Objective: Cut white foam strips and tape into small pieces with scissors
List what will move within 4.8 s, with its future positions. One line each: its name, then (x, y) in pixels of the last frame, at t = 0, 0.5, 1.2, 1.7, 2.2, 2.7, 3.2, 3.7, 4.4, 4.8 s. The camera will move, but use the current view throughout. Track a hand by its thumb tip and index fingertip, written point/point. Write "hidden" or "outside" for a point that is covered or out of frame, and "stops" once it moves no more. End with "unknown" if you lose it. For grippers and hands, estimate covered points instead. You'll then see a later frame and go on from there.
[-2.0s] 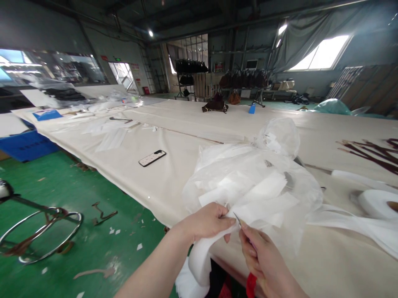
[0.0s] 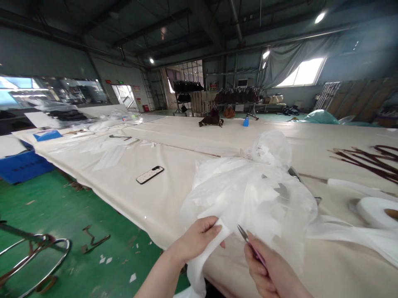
pink thread snips with red ribbon: (249, 243) (241, 253) (241, 254) (238, 250) (235, 248) (232, 246) (225, 240) (228, 253) (211, 230) (227, 212)
bunch of white foam strips: (206, 252) (206, 249) (207, 254) (207, 257) (205, 252) (202, 256) (198, 258) (176, 257) (176, 267) (180, 262)
left hand: (224, 225)/(223, 240) (220, 225)/(222, 237) (224, 232)/(224, 248) (227, 236)/(228, 253) (222, 232)/(224, 247) (223, 237)/(227, 256) (220, 239)/(221, 257) (195, 234)/(193, 249) (194, 247)/(194, 261) (194, 237)/(195, 254)
right hand: (247, 233)/(250, 257) (238, 243)/(241, 267) (239, 243)/(240, 269) (235, 238)/(238, 263) (231, 236)/(236, 262) (227, 234)/(232, 258) (224, 232)/(228, 253) (218, 252)/(234, 275) (216, 234)/(212, 233) (231, 215)/(227, 210)

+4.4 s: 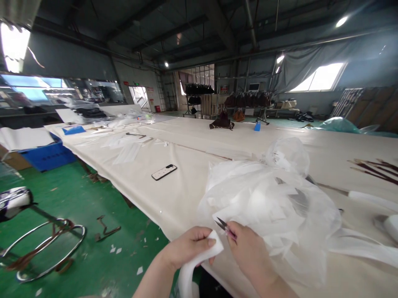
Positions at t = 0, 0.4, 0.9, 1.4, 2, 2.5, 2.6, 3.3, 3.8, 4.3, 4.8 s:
pink thread snips with red ribbon: (226, 229) (241, 215) (268, 253) (265, 208) (289, 195) (290, 201) (291, 201) (261, 276) (252, 278) (255, 281) (246, 273)
bunch of white foam strips: (198, 259) (201, 255) (218, 260) (233, 269) (236, 268) (235, 263) (231, 260) (227, 264) (222, 274) (222, 276) (220, 280)
left hand: (216, 242)/(213, 257) (216, 233)/(214, 250) (231, 230)/(235, 233) (248, 207)/(255, 212) (243, 274)/(247, 273) (240, 267)/(248, 273) (238, 256)/(243, 263) (236, 254)/(235, 261) (236, 256)/(238, 264) (234, 260)/(237, 270) (236, 262)/(243, 281)
right hand: (232, 234)/(227, 233) (245, 217)/(241, 212) (280, 260)/(262, 233) (251, 210)/(261, 221) (275, 197)/(292, 206) (276, 201)/(291, 210) (277, 200)/(291, 210) (258, 262)/(255, 289) (250, 267)/(250, 295) (250, 267)/(251, 295) (243, 262)/(246, 290)

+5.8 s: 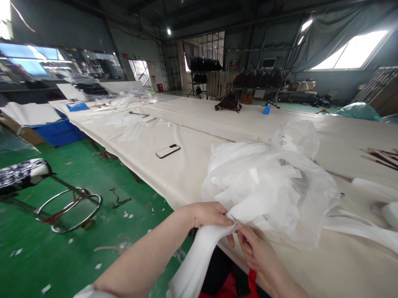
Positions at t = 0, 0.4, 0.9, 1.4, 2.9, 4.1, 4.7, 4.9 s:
pink thread snips with red ribbon: (241, 229) (242, 226) (240, 228) (236, 222) (243, 231) (242, 231) (240, 224) (241, 228)
left hand: (239, 226)/(240, 235) (239, 222)/(239, 232) (236, 224)/(238, 233) (237, 226)/(237, 234) (231, 217)/(232, 221) (233, 220)/(232, 227) (232, 219)/(230, 225) (231, 217)/(230, 223)

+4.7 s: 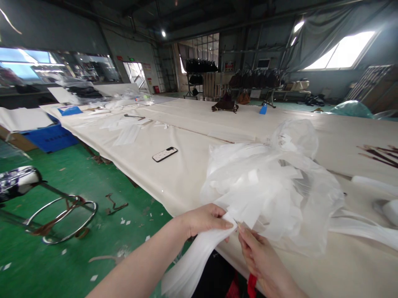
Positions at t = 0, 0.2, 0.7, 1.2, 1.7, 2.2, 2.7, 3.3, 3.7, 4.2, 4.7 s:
pink thread snips with red ribbon: (243, 231) (243, 236) (242, 235) (235, 228) (247, 213) (233, 220) (250, 197) (299, 235) (281, 211) (304, 197) (293, 195)
bunch of white foam strips: (215, 237) (214, 236) (211, 238) (207, 238) (196, 240) (192, 246) (186, 242) (240, 224) (243, 227) (253, 239) (252, 230)
left hand: (235, 228)/(232, 233) (233, 226)/(232, 231) (234, 230)/(231, 235) (233, 233)/(228, 235) (226, 230)/(225, 232) (222, 234)/(221, 241) (215, 210)/(217, 216) (255, 175)/(257, 177) (275, 191)/(270, 196) (258, 230)/(264, 233) (247, 256)/(253, 258)
right hand: (240, 223)/(245, 247) (243, 225)/(245, 249) (238, 222)/(242, 247) (230, 217)/(241, 240) (241, 211)/(251, 230) (234, 227)/(228, 220) (252, 201)/(250, 201) (296, 237)/(287, 228) (265, 212)/(261, 204) (285, 193)/(299, 209) (277, 191)/(289, 204)

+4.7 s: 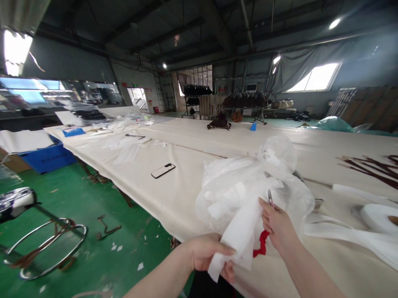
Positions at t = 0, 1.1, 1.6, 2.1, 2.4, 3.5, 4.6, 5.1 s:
pink thread snips with red ribbon: (271, 201) (248, 190) (243, 225) (236, 277) (230, 273) (223, 268) (223, 263) (223, 252)
bunch of white foam strips: (239, 234) (220, 209) (209, 220) (209, 243) (209, 246) (211, 245) (208, 250) (207, 246)
left hand: (234, 256)/(241, 261) (201, 214)/(203, 225) (206, 220)/(211, 231) (213, 245)/(216, 259) (212, 249)/(216, 264) (213, 249)/(215, 266) (213, 249)/(208, 265) (216, 241)/(214, 253)
right hand: (258, 198)/(270, 210) (238, 191)/(248, 198) unknown

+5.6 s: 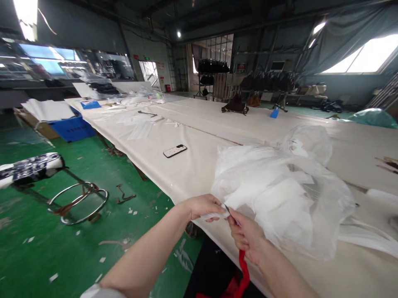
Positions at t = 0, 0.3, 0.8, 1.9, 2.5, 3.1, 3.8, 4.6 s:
pink thread snips with red ribbon: (232, 216) (244, 205) (269, 246) hidden outside outside outside outside
bunch of white foam strips: (218, 214) (216, 214) (239, 253) (354, 292) outside outside (350, 293) (327, 276)
left hand: (232, 216)/(228, 221) (228, 205)/(225, 212) (246, 237)/(251, 248) outside/(346, 297) outside outside outside/(347, 295) (345, 282)/(327, 278)
right hand: (231, 211)/(233, 225) (240, 197)/(239, 208) (254, 238)/(254, 251) unknown

